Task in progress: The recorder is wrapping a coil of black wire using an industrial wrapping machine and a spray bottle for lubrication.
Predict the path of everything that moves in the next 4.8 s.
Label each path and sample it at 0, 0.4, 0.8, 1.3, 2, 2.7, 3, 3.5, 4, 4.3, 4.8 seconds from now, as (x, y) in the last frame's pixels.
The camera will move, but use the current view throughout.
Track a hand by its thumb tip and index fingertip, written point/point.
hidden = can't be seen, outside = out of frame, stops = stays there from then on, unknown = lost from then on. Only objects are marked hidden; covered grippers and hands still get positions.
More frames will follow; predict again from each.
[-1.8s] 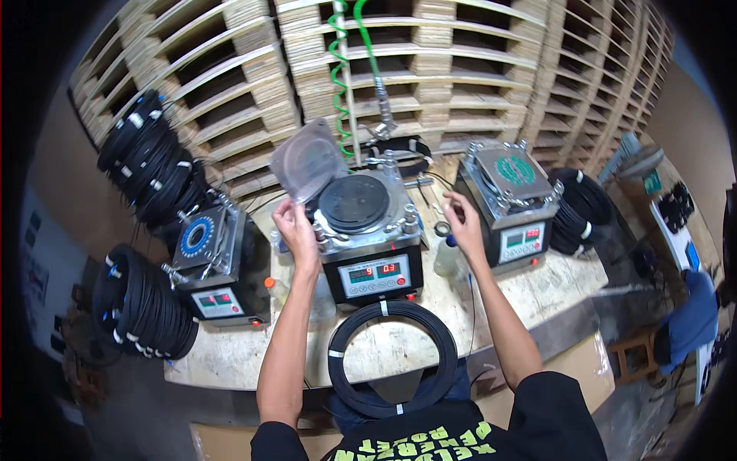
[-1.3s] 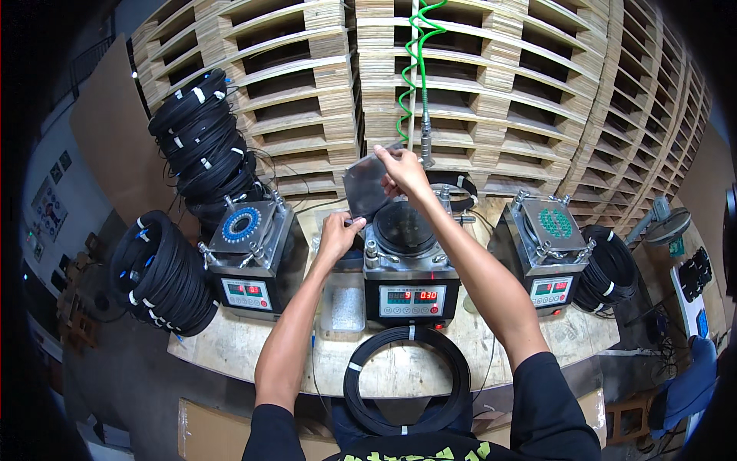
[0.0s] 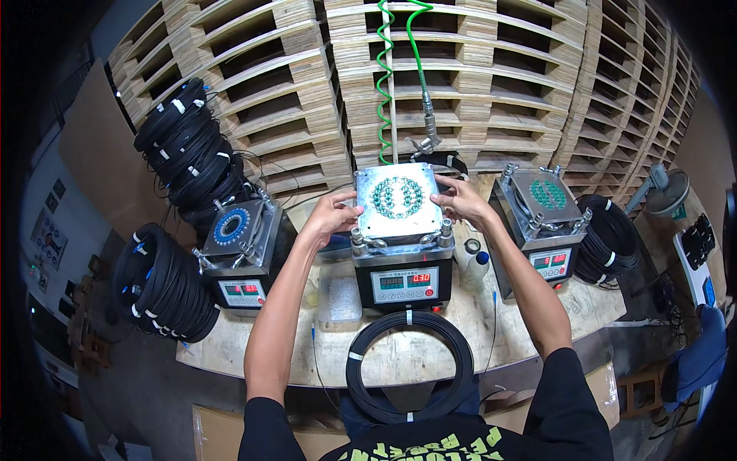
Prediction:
black cable coil with blue connectors: (409, 366) (409, 366) (409, 366) (409, 366) (409, 368) (409, 367) (378, 368) (212, 275) (216, 265) (213, 266) (211, 271)
left hand: (362, 208)/(361, 195) (363, 214)/(356, 202) (351, 221)/(340, 202) (336, 356)/(321, 359) (328, 350)/(331, 349) (370, 344)/(359, 339) (334, 349)/(322, 333) (185, 263)/(174, 255) (196, 252)/(198, 246) (187, 225)/(193, 225) (215, 203)/(222, 199)
right hand: (430, 196)/(432, 176) (427, 201)/(429, 183) (435, 208)/(438, 196) (482, 325)/(490, 326) (477, 323)/(481, 314) (442, 335)/(454, 320) (419, 335)/(428, 316) (242, 241)/(253, 217) (253, 212)/(258, 214) (242, 199)/(247, 188) (230, 206)/(234, 204)

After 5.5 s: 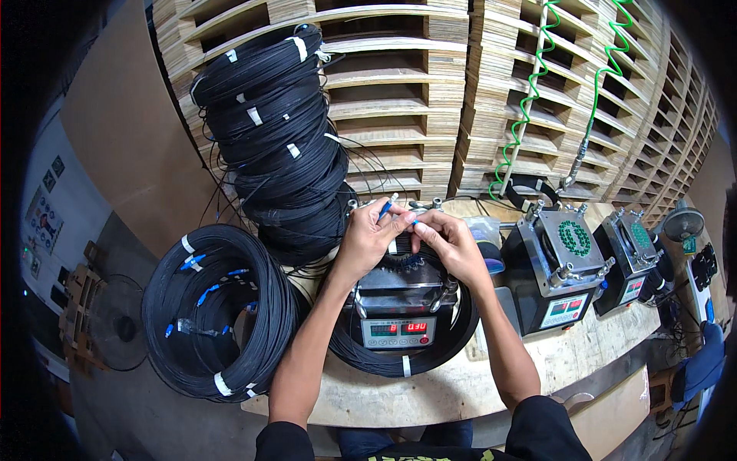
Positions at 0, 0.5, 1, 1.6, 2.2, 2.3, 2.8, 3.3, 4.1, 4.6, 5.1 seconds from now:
left hand: (410, 216)/(408, 216) (381, 200)/(386, 203) (318, 217)/(325, 213) (359, 209)/(356, 212) (362, 222)/(362, 226) (363, 223)/(362, 227) (363, 223)/(362, 228) (363, 223)/(363, 228) (372, 227)/(369, 226) (369, 227)/(366, 229) (383, 213)/(384, 217)
right hand: (416, 228)/(412, 228) (425, 215)/(422, 212) (498, 204)/(498, 199) (425, 220)/(423, 212) (430, 229)/(422, 223) (429, 229)/(420, 223) (427, 229)/(417, 226) (422, 230)/(416, 231) (443, 255)/(453, 225) (445, 254)/(451, 225) (434, 268)/(450, 214)

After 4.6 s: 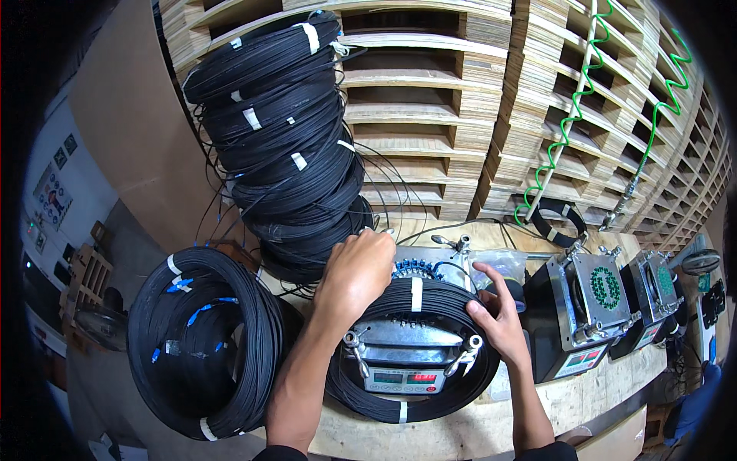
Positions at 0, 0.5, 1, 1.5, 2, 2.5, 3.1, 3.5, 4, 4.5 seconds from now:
left hand: (381, 264)/(378, 265) (399, 248)/(399, 250) (409, 266)/(412, 255) (416, 232)/(412, 232) (399, 245)/(413, 238) (396, 246)/(413, 240) (393, 247)/(412, 238) (395, 248)/(415, 239) (368, 198)/(388, 206) (362, 207)/(362, 205)
right hand: (467, 306)/(477, 268) (454, 324)/(479, 256) (456, 318)/(480, 251) (462, 309)/(477, 256) (425, 235)/(445, 223) (468, 221)/(464, 221) (469, 221)/(462, 211) (472, 223)/(465, 208) (465, 228)/(474, 205) (466, 227)/(475, 210)

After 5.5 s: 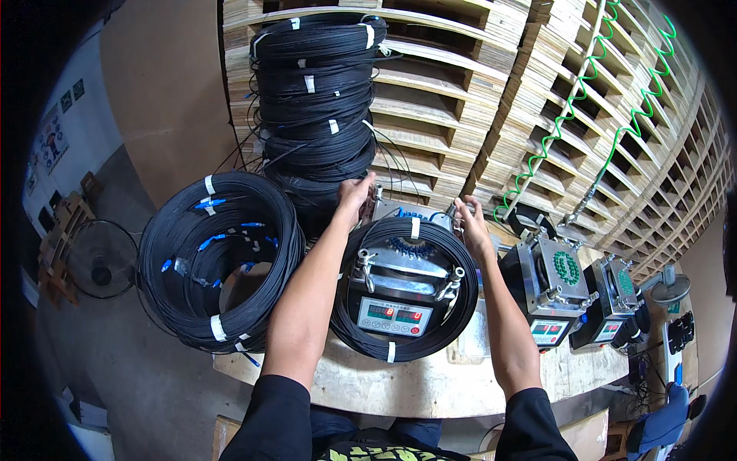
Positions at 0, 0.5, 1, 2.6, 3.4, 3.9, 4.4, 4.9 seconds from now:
left hand: (374, 178)/(376, 188) (369, 188)/(368, 183) (356, 278)/(357, 269) (356, 280)/(339, 270) (349, 272)/(343, 273) (340, 272)/(338, 271) stops
right hand: (458, 202)/(463, 198) (458, 201)/(465, 198) (494, 249)/(496, 238) (459, 297)/(463, 286) (459, 299)/(464, 287) (446, 293)/(466, 289) (468, 287)/(472, 300) (476, 285)/(473, 294)

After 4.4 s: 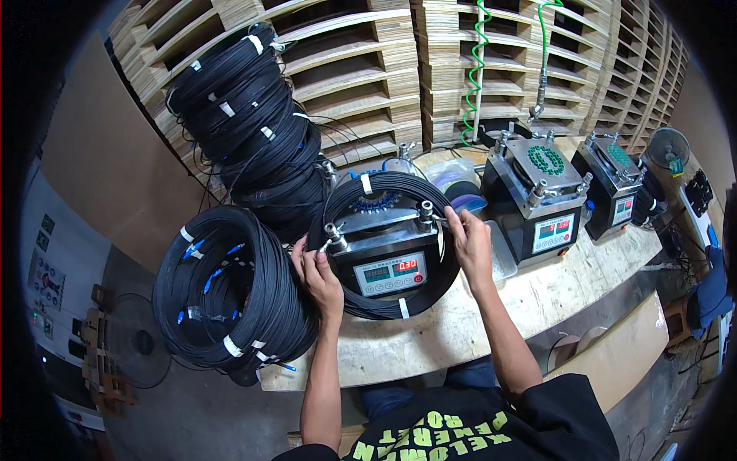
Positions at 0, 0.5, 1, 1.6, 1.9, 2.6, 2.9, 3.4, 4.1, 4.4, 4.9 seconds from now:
left hand: (319, 254)/(321, 255) (319, 255)/(320, 254) (319, 255)/(320, 255) (322, 252)/(323, 252) (325, 252)/(322, 250) (318, 242)/(309, 225) (318, 245)/(310, 227) (312, 246)/(312, 242) (315, 228)/(292, 213) (301, 159)/(296, 160) (318, 160)/(320, 169)
right hand: (448, 216)/(458, 228) (454, 211)/(456, 221) (443, 227)/(451, 221) (413, 279)/(420, 267) (414, 277)/(420, 266) (465, 206)/(453, 220) (466, 204)/(452, 206) (465, 191)/(464, 196) (455, 198)/(458, 208) (434, 142)/(430, 145) (407, 142)/(401, 146)

